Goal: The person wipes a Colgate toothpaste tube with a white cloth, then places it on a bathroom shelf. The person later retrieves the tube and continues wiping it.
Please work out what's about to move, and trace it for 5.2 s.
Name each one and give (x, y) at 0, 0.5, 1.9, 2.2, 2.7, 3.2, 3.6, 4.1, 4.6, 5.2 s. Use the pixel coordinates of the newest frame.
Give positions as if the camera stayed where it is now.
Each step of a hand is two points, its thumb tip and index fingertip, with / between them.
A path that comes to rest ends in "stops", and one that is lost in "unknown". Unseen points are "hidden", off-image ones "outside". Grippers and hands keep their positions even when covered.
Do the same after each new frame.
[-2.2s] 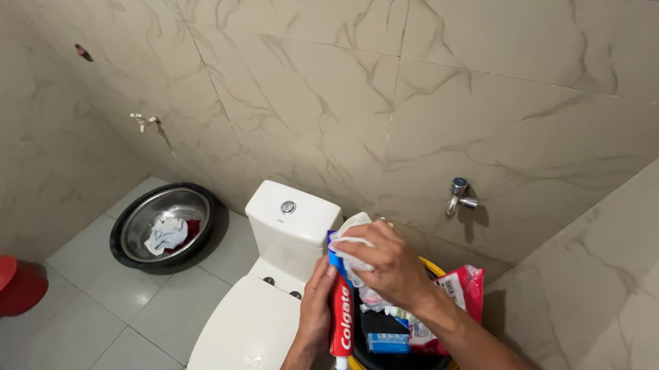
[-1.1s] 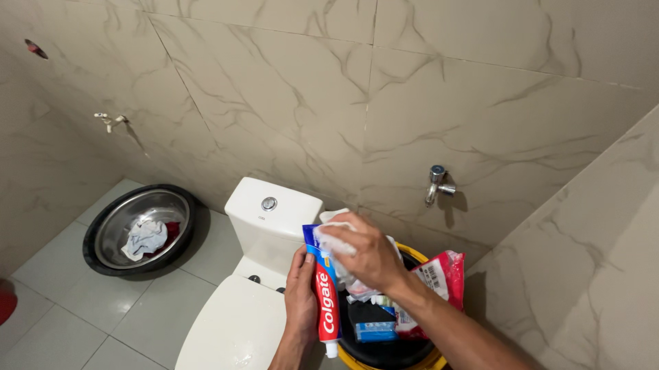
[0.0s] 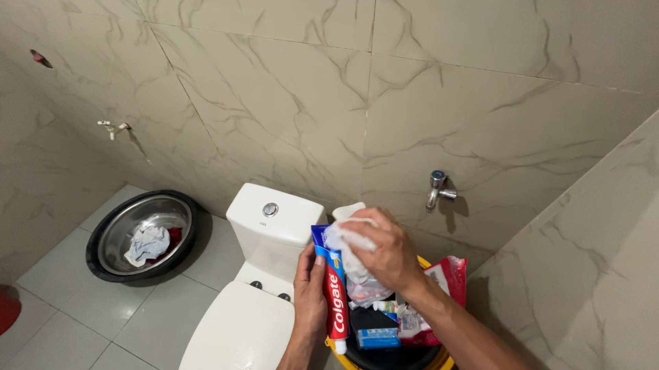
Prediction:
Colgate toothpaste tube: (334, 286) (335, 290) (324, 286) (327, 290) (320, 280) (330, 293) stops
white cloth: (350, 242) (342, 247) (351, 260) (340, 264) (351, 264) (348, 236) (339, 253) (335, 246) (350, 234) (355, 262)
right hand: (347, 242)/(345, 226) (337, 255)/(335, 225) (347, 253)/(342, 237) (335, 261)/(332, 235) (353, 272)/(345, 234) (344, 240)/(338, 214) (331, 259)/(327, 234) (328, 253)/(326, 227) (350, 243)/(344, 214) (353, 268)/(344, 239)

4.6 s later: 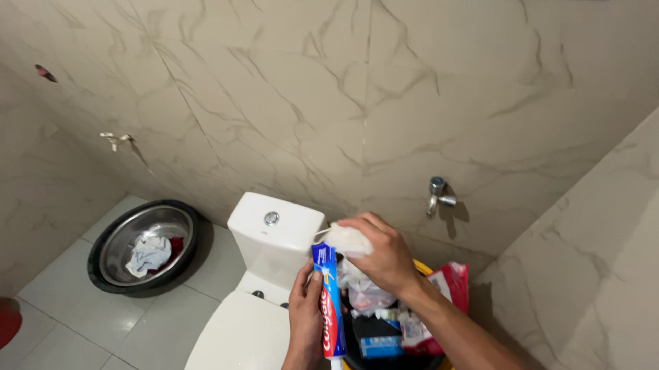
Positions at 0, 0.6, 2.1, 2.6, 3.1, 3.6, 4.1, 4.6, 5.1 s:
Colgate toothpaste tube: (329, 305) (330, 301) (327, 284) (332, 287) (330, 286) (335, 281) (341, 280) (343, 291) (341, 295)
white cloth: (349, 242) (354, 270) (331, 263) (331, 266) (328, 264) (339, 251) (349, 247) (342, 254) (339, 256)
left hand: (317, 271)/(321, 257) (322, 273)/(318, 253) (313, 257)/(318, 240) (315, 260)/(320, 241) (314, 256)/(324, 240) (318, 254)/(325, 240) (324, 258)/(332, 238) (328, 271)/(333, 252) (328, 276)/(331, 257)
right hand: (349, 251)/(343, 222) (352, 277)/(342, 247) (331, 273)/(318, 248) (331, 274)/(320, 253) (330, 273)/(319, 250) (334, 255)/(327, 234) (342, 252)/(336, 232) (339, 262)/(328, 240) (334, 266)/(324, 242)

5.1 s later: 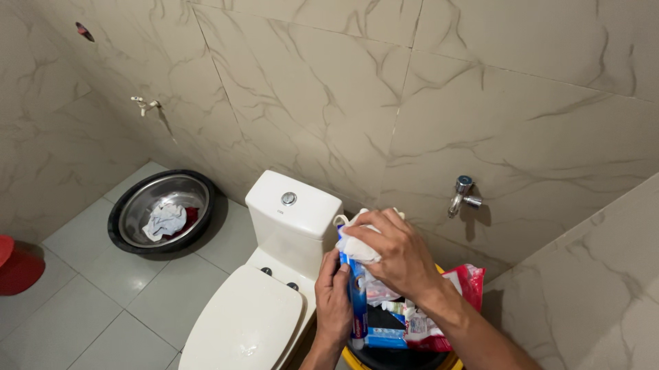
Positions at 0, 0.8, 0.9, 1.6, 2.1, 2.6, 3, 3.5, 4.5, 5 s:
Colgate toothpaste tube: (355, 284) (353, 283) (346, 279) (307, 249) (310, 254) (316, 262) (339, 281) (343, 291) (343, 290) (336, 280)
white cloth: (359, 245) (364, 241) (356, 253) (362, 283) (363, 273) (363, 265) (362, 238) (362, 255) (350, 247) (349, 249)
left hand: (344, 264)/(349, 245) (337, 262)/(346, 244) (330, 260)/(336, 239) (289, 230)/(307, 220) (290, 233)/(304, 223) (297, 237)/(319, 232) (318, 244)/(347, 251) (324, 243)/(352, 254) (320, 246)/(338, 247) (310, 240)/(331, 241)
right hand: (353, 255)/(346, 229) (361, 251)/(356, 226) (348, 261)/(342, 239) (352, 294)/(341, 272) (354, 279)/(343, 256) (361, 268)/(350, 244) (358, 244)/(349, 216) (357, 260)/(349, 236) (342, 247)/(336, 232) (344, 252)/(339, 232)

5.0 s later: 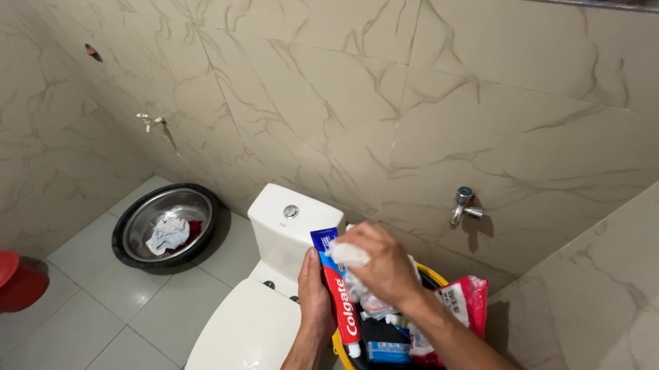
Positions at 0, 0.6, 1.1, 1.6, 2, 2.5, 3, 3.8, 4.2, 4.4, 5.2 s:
Colgate toothpaste tube: (338, 290) (331, 286) (336, 285) (329, 277) (338, 279) (342, 275) (323, 266) (309, 266) (309, 261) (309, 269) (330, 276)
white cloth: (349, 258) (343, 270) (347, 252) (357, 263) (363, 283) (369, 248) (363, 276) (357, 309) (344, 301) (360, 293) (359, 279)
left hand: (311, 251)/(332, 250) (305, 249)/(318, 249) (312, 250)/(324, 242) (305, 247)/(317, 244) (318, 245)/(322, 248) (329, 256)/(330, 246) (305, 251)/(307, 240) (292, 246)/(309, 243) (295, 245)/(313, 235) (294, 246)/(320, 246) (315, 257)/(332, 251)
right hand: (345, 262)/(339, 242) (334, 272)/(330, 255) (343, 258)/(337, 234) (351, 260)/(351, 237) (342, 278)/(343, 257) (367, 238)/(375, 212) (362, 268)/(350, 248) (352, 315)/(342, 300) (349, 311)/(336, 290) (359, 291)/(348, 272) (359, 288)/(355, 253)

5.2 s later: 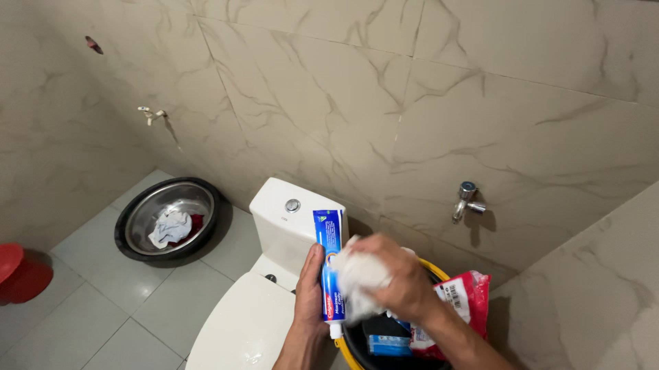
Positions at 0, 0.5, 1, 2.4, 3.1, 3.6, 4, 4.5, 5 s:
Colgate toothpaste tube: (331, 272) (341, 279) (343, 285) (349, 289) (355, 289) (348, 283) (343, 274) (334, 265) (335, 270)
white cloth: (359, 275) (369, 243) (371, 243) (370, 258) (377, 256) (367, 257) (375, 254) (368, 268) (363, 287)
left hand: (315, 253)/(333, 247) (323, 255)/(344, 248) (328, 258)/(351, 259) (338, 264)/(354, 255) (345, 262)/(352, 257) (341, 269)/(344, 252) (332, 263)/(337, 248) (319, 253)/(327, 238) (320, 249)/(339, 253)
right hand: (359, 285)/(355, 249) (366, 248)/(360, 227) (368, 248)/(360, 227) (366, 265)/(355, 244) (369, 255)/(369, 234) (359, 259)/(359, 234) (375, 246)/(372, 226) (366, 256)/(364, 238) (360, 287)/(350, 270)

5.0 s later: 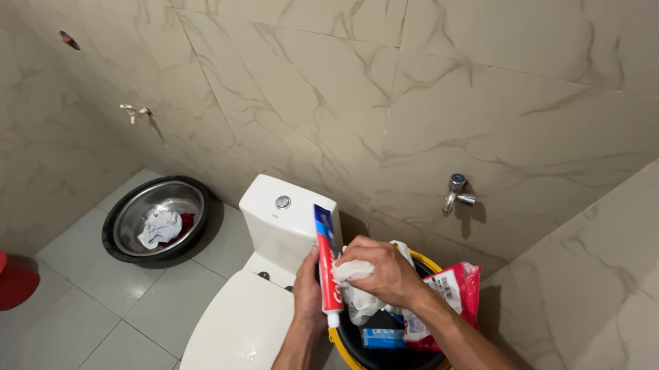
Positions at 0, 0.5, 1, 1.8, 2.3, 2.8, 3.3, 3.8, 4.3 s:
white cloth: (355, 281) (351, 276) (354, 286) (342, 269) (339, 283) (337, 292) (348, 260) (357, 256) (353, 252)
left hand: (312, 245)/(331, 247) (313, 249)/(334, 243) (307, 251)/(325, 244) (319, 258)/(325, 236) (317, 258)/(331, 235) (312, 252)/(322, 230) (326, 260)/(331, 237) (336, 268)/(338, 245) (326, 265)/(329, 242)
right hand: (352, 281)/(342, 264) (345, 278)/(334, 258) (346, 287)/(336, 272) (338, 277)/(332, 258) (345, 298)/(330, 280) (337, 303)/(322, 286) (350, 268)/(341, 250) (353, 261)/(342, 243) (349, 258)/(341, 240)

